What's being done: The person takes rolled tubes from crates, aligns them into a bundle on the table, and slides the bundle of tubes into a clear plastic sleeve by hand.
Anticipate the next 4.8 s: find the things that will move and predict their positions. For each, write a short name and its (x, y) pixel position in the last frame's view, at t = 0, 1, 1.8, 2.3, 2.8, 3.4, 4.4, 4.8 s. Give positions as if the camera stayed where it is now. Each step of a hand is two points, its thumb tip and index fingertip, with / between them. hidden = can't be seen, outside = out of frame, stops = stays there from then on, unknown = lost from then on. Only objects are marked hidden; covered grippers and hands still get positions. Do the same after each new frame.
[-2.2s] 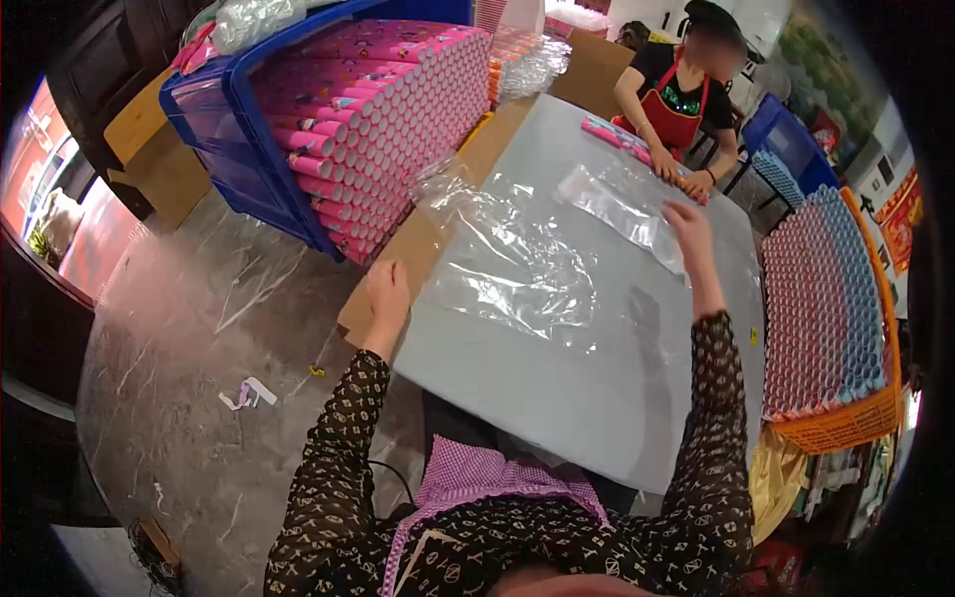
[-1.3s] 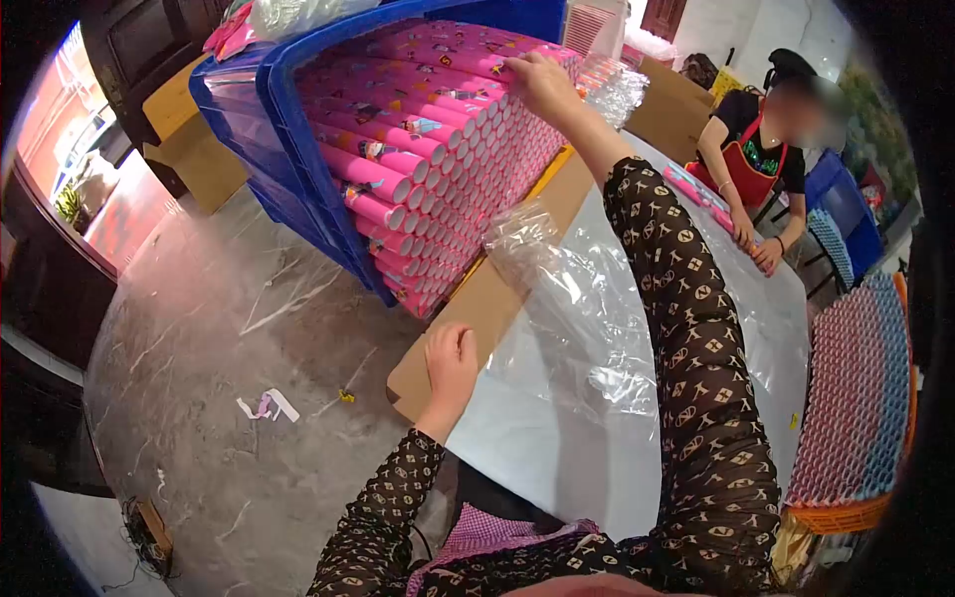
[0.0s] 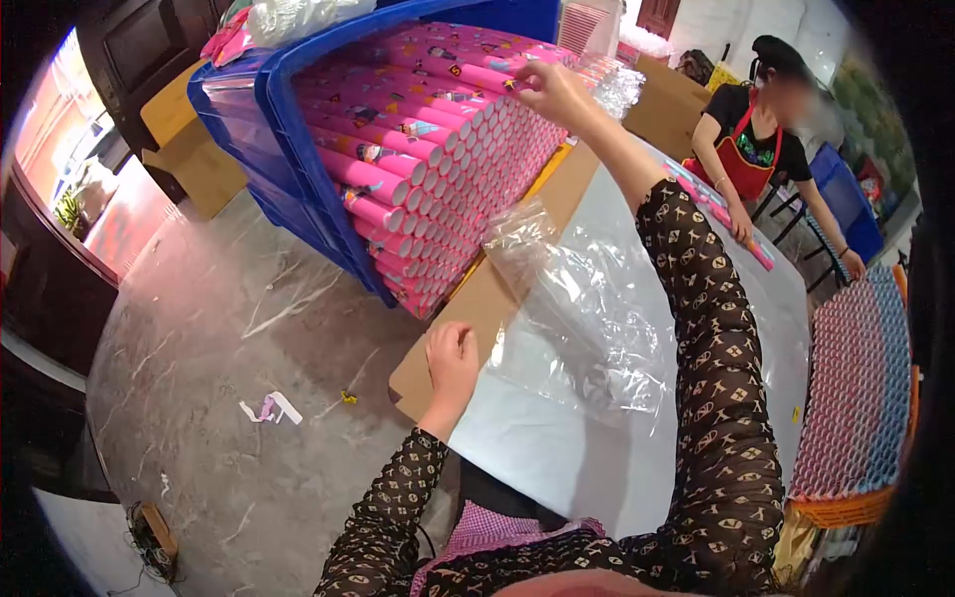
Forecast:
pink patterned wrapping paper roll: (460, 70) (552, 109) (722, 466) (696, 500) (710, 486) (711, 486) (700, 481) (697, 478)
left hand: (471, 336)/(468, 329) (467, 330)/(464, 325) (635, 389)/(652, 388) (622, 466)/(627, 448) (630, 457)/(635, 446) (625, 454)/(631, 442) (619, 449)/(625, 438) (617, 443)/(621, 433)
right hand: (514, 94)/(517, 76) (647, 152)/(641, 143) (763, 527)/(776, 509) (749, 535)/(755, 518) (751, 517)/(756, 499) (753, 509)/(760, 491) (836, 506)/(838, 497) unknown

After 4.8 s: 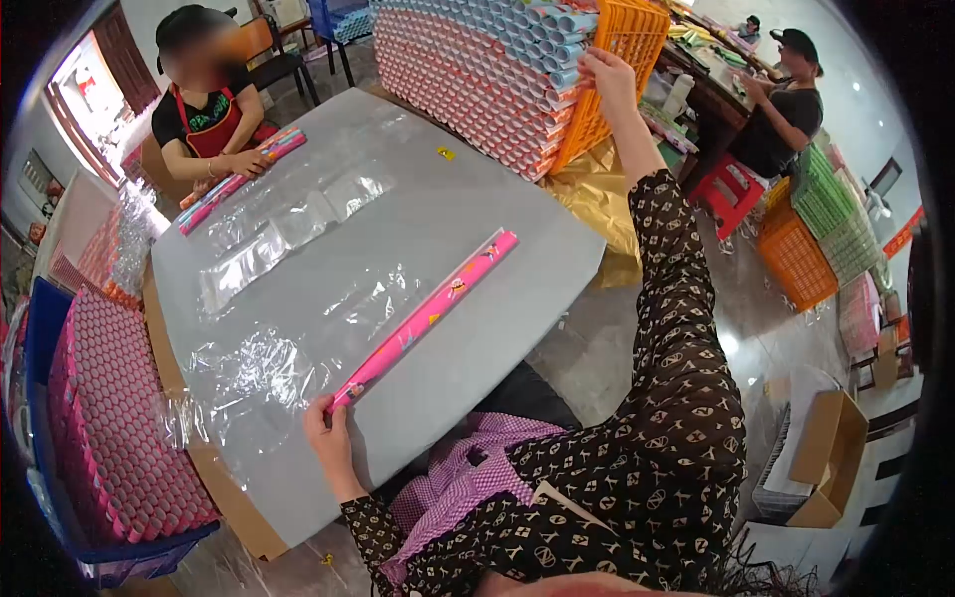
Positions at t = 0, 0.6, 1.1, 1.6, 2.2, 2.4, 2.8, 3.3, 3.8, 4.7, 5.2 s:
light blue patterned wrapping paper roll: hidden hidden hidden hidden hidden hidden (576, 17) (551, 25) (516, 30) (411, 110) (354, 204)
right hand: (584, 54)/(583, 48) (573, 12)/(585, 33) (554, 4)/(591, 17) (536, 11)/(585, 13) (543, 6)/(554, 18) (578, 9)/(584, 30) (552, 43)/(553, 13) (518, 48)/(527, 35) (467, 22)/(466, 22) (337, 185)/(326, 190) (507, 294)/(494, 277)

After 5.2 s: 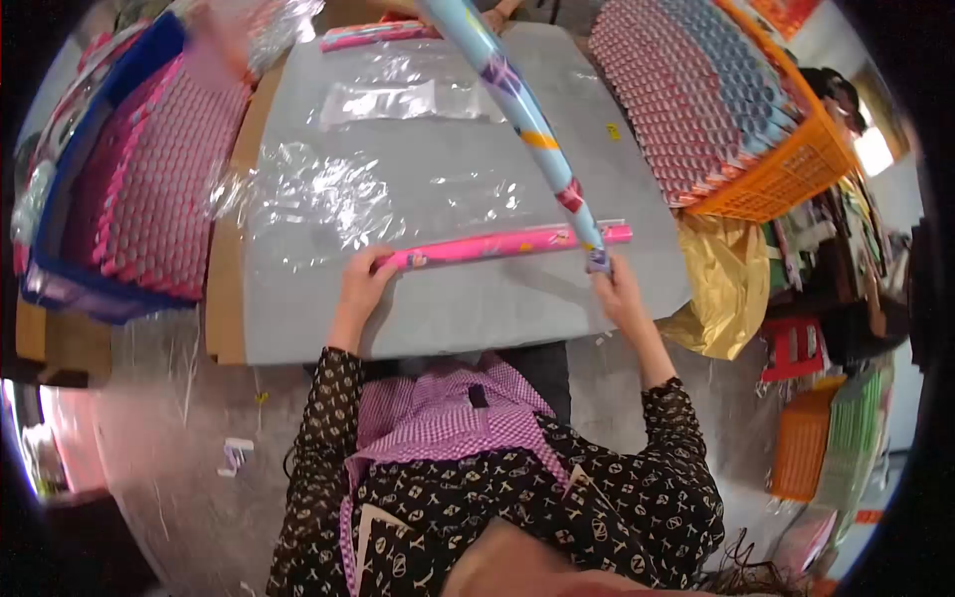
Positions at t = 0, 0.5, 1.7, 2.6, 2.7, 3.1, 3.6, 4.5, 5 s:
light blue patterned wrapping paper roll: (522, 112) (536, 285) (497, 271) (522, 264) (519, 266) stops
left hand: (393, 264)/(389, 254) (392, 263)/(387, 251) (400, 296)/(397, 255) (394, 294)/(390, 261) (393, 294)/(388, 261) (399, 294)/(395, 261) stops
right hand: (594, 272)/(594, 251) (646, 300)/(639, 281) (613, 262)/(602, 243) (622, 254)/(628, 226) (615, 258)/(621, 224) (532, 283)/(519, 222) (525, 284)/(519, 228) (525, 281)/(521, 232) (587, 168)/(580, 157)

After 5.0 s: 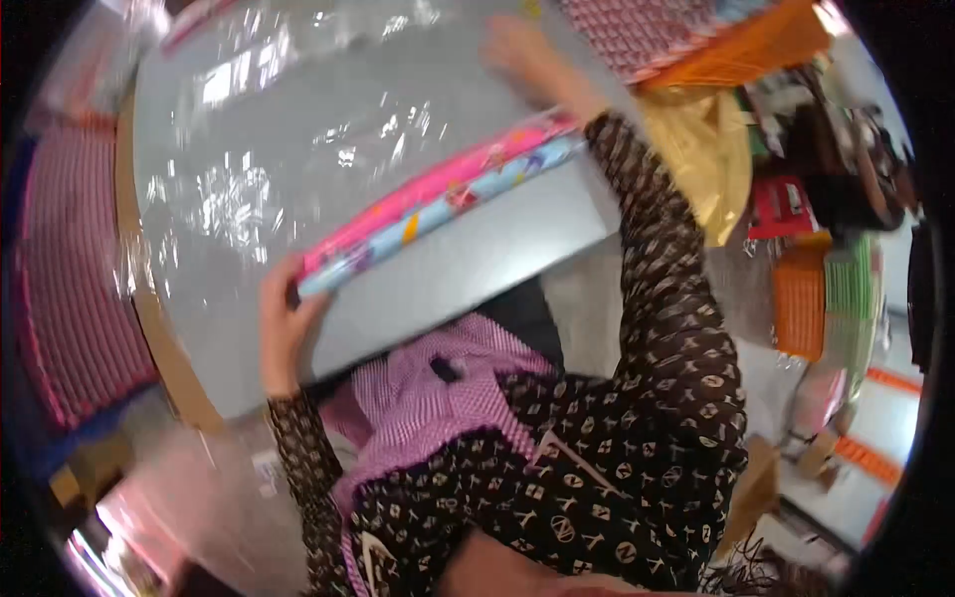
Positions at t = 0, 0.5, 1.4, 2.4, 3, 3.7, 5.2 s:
pink patterned wrapping paper roll: (425, 187) (426, 195) (445, 189) (429, 188) stops
right hand: (499, 63)/(487, 51) (517, 5)/(530, 12) (509, 388)/(499, 384) (467, 389)/(465, 383) (406, 377)/(401, 362) (422, 370)/(419, 351) (468, 391)/(464, 377)

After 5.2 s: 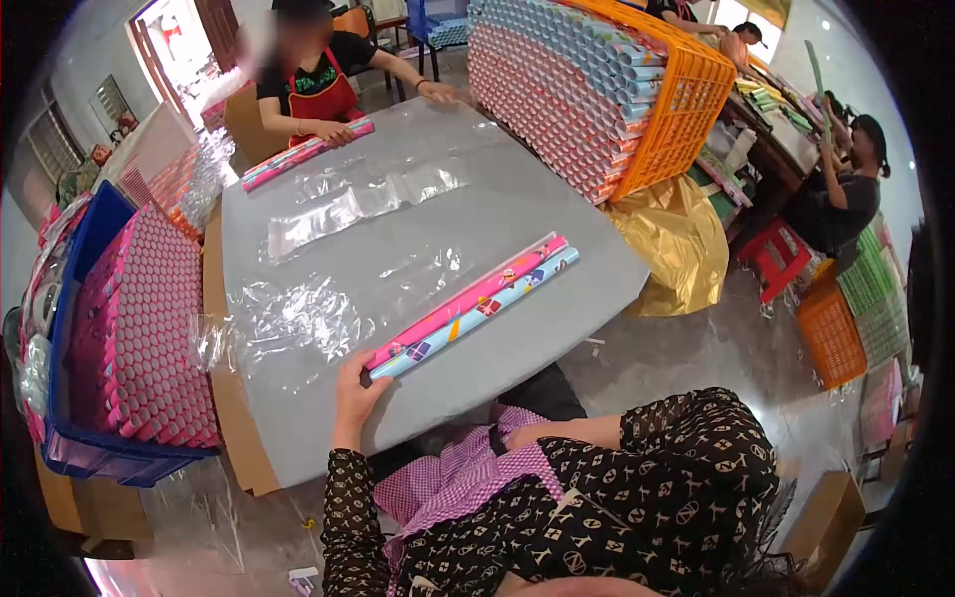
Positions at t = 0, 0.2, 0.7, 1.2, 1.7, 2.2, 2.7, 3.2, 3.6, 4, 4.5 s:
pink patterned wrapping paper roll: (469, 300) (467, 300) (465, 299) (464, 298) (449, 309) (458, 304) (466, 300) (477, 293) (474, 295) (470, 293) (465, 295)
light blue patterned wrapping paper roll: (477, 316) (476, 316) (474, 314) (457, 320) (459, 327) (467, 322) (475, 317) (486, 310) (483, 312) stops
right hand: (510, 464)/(505, 458) (509, 456)/(505, 452) (491, 392)/(494, 398) (462, 330)/(453, 332) (507, 73)/(402, 10) (629, 93)/(529, 46) (557, 197)/(546, 196) (626, 158)/(624, 158) (624, 138)/(619, 146) stops

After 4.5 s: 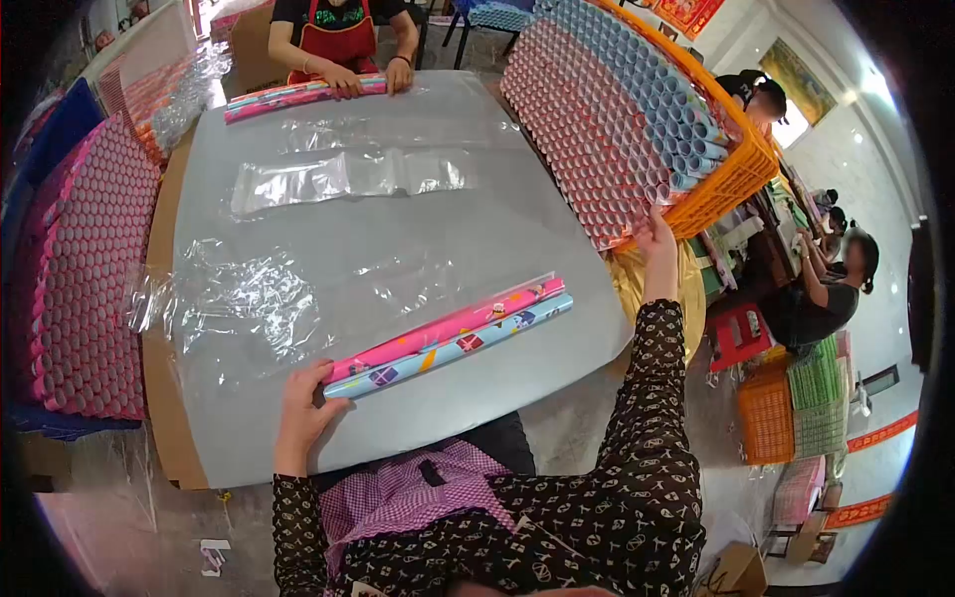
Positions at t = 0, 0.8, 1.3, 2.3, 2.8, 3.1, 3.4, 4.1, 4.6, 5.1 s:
pink patterned wrapping paper roll: (448, 325) (450, 327) (449, 328) (451, 327) (454, 326) (451, 326) (450, 327) (443, 334) (442, 334) (477, 318)
light blue patterned wrapping paper roll: (455, 348) (456, 349) (454, 351) (455, 351) (458, 348) (456, 348) (456, 348) (450, 355) (450, 354) (489, 336)
orange patterned wrapping paper roll: hidden hidden (660, 210) (638, 210) (641, 208) (642, 206) (637, 207) (617, 210) (589, 217) (510, 271)
right hand: (652, 203)/(645, 205) (642, 212)/(639, 221) (642, 213)/(644, 220) (593, 229)/(590, 239) (643, 192)/(623, 184) (639, 194)/(629, 187) (633, 192)/(631, 192) (592, 201)/(580, 196) (538, 208)/(518, 203) (455, 300)/(420, 299)

